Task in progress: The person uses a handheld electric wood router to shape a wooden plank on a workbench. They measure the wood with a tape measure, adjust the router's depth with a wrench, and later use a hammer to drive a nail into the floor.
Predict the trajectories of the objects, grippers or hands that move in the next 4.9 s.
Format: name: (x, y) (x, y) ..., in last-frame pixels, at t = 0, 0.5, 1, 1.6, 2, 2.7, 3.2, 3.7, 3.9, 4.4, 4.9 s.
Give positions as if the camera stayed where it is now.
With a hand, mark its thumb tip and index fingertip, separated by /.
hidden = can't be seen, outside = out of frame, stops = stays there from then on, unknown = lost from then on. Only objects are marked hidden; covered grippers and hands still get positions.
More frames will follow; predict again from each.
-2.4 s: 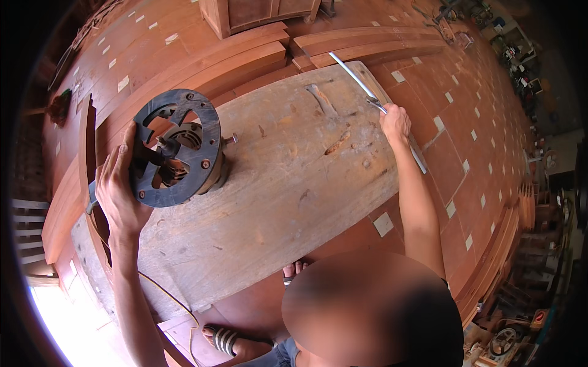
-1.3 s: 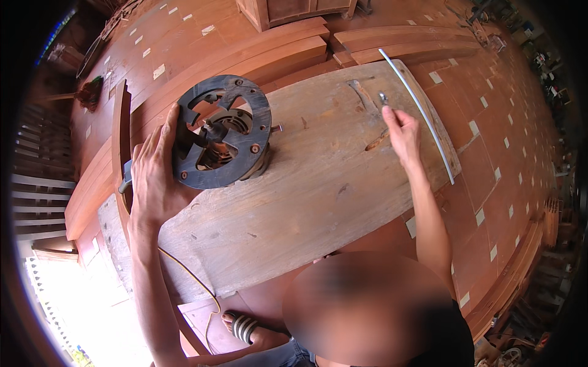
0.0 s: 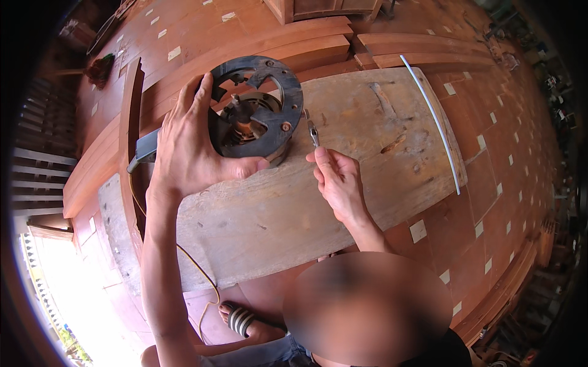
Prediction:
electric router with round black base and handle: (250, 112) (232, 99) (220, 101) (225, 99) (233, 102) (253, 124) (272, 173) (265, 169) (257, 151) (231, 102) (223, 102)
adjustable metal wrench: (315, 139) (297, 103) (284, 91) (284, 92) (301, 116) hidden hidden hidden hidden (300, 104) (281, 93)
left hand: (257, 160)/(205, 74) (221, 98)/(205, 58) (195, 89)/(201, 65) (196, 95)/(200, 62) (229, 151)/(196, 67) (272, 180)/(214, 82) (281, 227)/(229, 129) (275, 223)/(223, 132) (266, 200)/(212, 109) (221, 103)/(209, 65) (203, 91)/(202, 74)
right hand: (319, 144)/(307, 161) (302, 111)/(290, 117) (288, 96)/(279, 97) (284, 92)/(278, 97) (299, 117)/(294, 127) (320, 141)/(320, 168) (306, 180)/(309, 187) (314, 188)/(315, 183) (326, 170)/(317, 181) (307, 111)/(301, 129) (286, 96)/(283, 115)

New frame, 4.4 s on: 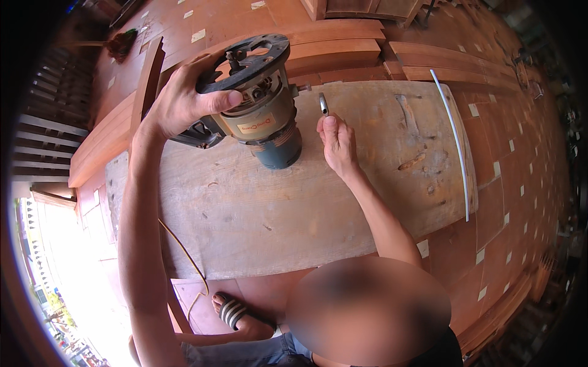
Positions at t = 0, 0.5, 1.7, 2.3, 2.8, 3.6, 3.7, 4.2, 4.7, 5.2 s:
electric router with round black base and handle: (253, 99) (249, 104) (273, 123) (252, 106) (267, 119) (259, 122) (264, 129) (269, 136) (303, 105) (305, 83)
adjustable metal wrench: (324, 107) (308, 94) (332, 143) (330, 123) (342, 136) (335, 134) (338, 140) (338, 103) (374, 166) hidden
left hand: (241, 101)/(233, 55) (223, 84)/(224, 63) (263, 183)/(225, 77) (238, 152)/(208, 67) (282, 179)/(226, 90) (238, 151)/(210, 84) (241, 152)/(213, 83) (246, 152)/(219, 78) (219, 169)/(197, 90) unknown
right hand: (331, 116)/(322, 132) (311, 97)/(305, 115) (328, 146)/(323, 142) (333, 131)/(332, 138) (355, 155)/(364, 169) (342, 153)/(346, 174) (340, 156)/(345, 177) (317, 89)/(326, 86) (381, 169)/(386, 155) (192, 298)/(198, 292)

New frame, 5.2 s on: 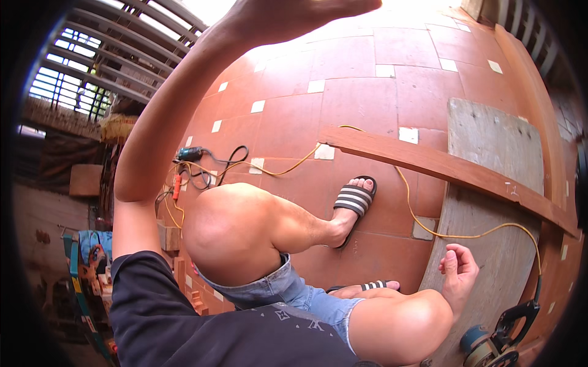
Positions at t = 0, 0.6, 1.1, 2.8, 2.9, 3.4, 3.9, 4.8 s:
long narrow curved wooden plank: (459, 172) (459, 172) (459, 172) (459, 172) (459, 172) (459, 172) (459, 172) (490, 157)
orange power strip: (176, 186) (184, 186) (185, 187) (202, 193) (202, 194) (204, 189) hidden hidden
yellow power cord with plug: (404, 182) (404, 182) (404, 182) (250, 159) (247, 165) (234, 175) (387, 147) (387, 147)
left hand: (353, 5)/outside (169, 170)/(167, 173) (187, 196)/(170, 200) (199, 191)/(192, 193) (198, 192)/(192, 193) (197, 195)/(188, 199) (249, 147)/(238, 137) (340, 128)/(335, 115)
right hand: (450, 251)/(448, 250) (347, 135)/(349, 126) (265, 114)/(271, 108) (190, 185)/(190, 183) (183, 186)/(183, 182) (172, 145)/(171, 142) (368, 105)/(389, 89) outside

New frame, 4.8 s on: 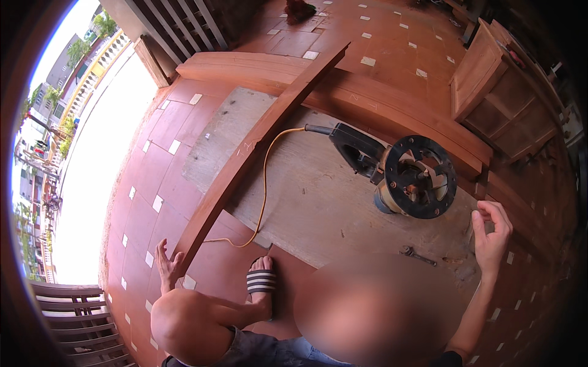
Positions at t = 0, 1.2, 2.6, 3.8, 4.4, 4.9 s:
electric router with round black base and handle: (409, 176) (409, 176) (403, 171) (402, 170) (398, 167) (399, 166)
adjustable metal wrench: (418, 256) (413, 248) (436, 213) (421, 238) stops
long narrow curved wooden plank: (246, 150) (356, 71) stops
left hand: (184, 267)/(175, 265) (273, 66)/(262, 51) (378, 168)/(409, 128) (376, 169)/(410, 129) (379, 169)/(410, 127) (383, 170)/(408, 126)
right hand: (479, 215)/(481, 208) (430, 254)/(435, 249) (431, 232)/(431, 238) (433, 190)/(422, 198) (425, 196)/(420, 201) (453, 186)/(441, 185)

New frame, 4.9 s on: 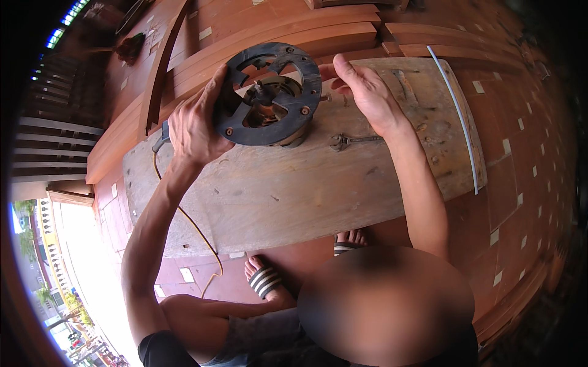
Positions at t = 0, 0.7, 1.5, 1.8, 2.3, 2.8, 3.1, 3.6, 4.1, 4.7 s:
electric router with round black base and handle: (268, 96) (274, 86) (272, 63) (230, 78) (197, 95) (194, 102) (208, 113) (223, 122) (218, 130) (194, 115)
left hand: (241, 118)/(222, 61) (240, 115)/(218, 57) (219, 59)/(187, 24) (178, 98)/(161, 61) (171, 117)/(161, 89) (172, 123)/(167, 89) (176, 132)/(168, 104) (188, 135)/(166, 91) (183, 144)/(164, 114) (178, 137)/(178, 116)
right hand: (326, 64)/(319, 76) (315, 47)/(306, 62) outside (324, 1)/(313, 12) (300, 71)/(293, 78) (232, 78)/(227, 110) (248, 104)/(241, 124) (278, 133)/(268, 146) (259, 158)/(249, 144) (305, 165)/(299, 160)

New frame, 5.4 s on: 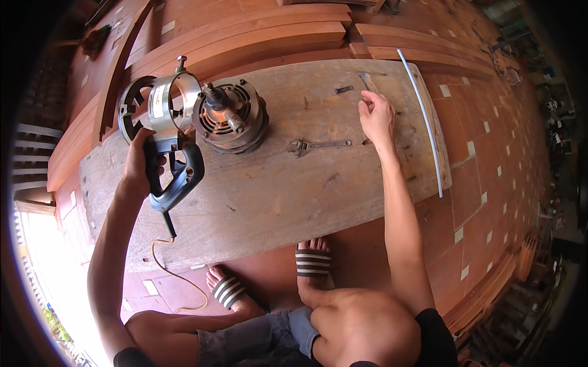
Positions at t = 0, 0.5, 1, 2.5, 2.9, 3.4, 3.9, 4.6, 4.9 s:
electric router with round black base and handle: (164, 119) (174, 125) (178, 128) (170, 118) (171, 109) (168, 103) stops
small dark metal strip: (344, 89) (341, 97) (343, 114) stops
left hand: (150, 128)/(159, 140) (163, 133)/(180, 140) (166, 137)/(193, 136) (146, 125)/(164, 112) (150, 117)/(171, 109) (145, 105)/(161, 110) (147, 97)/(159, 108) (148, 87)/(157, 97) (145, 90)/(154, 100)
right hand: (362, 103)/(365, 92) (350, 101)/(350, 94) (350, 120)/(351, 115) (171, 41)/(186, 34) (166, 38)/(182, 37) (175, 26)/(193, 35) (182, 27)/(208, 33) (201, 23)/(232, 34) (188, 19)/(220, 35)

